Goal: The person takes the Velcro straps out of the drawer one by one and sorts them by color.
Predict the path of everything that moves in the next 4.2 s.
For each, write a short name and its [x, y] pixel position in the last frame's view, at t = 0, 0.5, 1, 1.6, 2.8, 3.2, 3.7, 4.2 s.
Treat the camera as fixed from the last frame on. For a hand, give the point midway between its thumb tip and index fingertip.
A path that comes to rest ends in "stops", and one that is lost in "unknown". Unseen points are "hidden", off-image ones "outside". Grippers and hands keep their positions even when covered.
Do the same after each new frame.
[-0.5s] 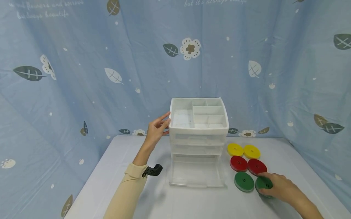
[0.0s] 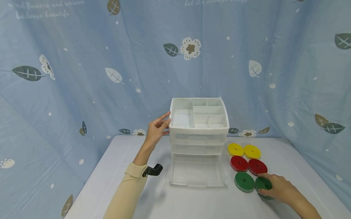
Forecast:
clear plastic drawer: [197, 172] [197, 172] [197, 172] [197, 172] [197, 172] [197, 170] [196, 162] [196, 159]
right hand: [258, 187] [257, 186] [228, 177] [199, 192] [199, 185] [198, 181] [194, 168] [194, 163]

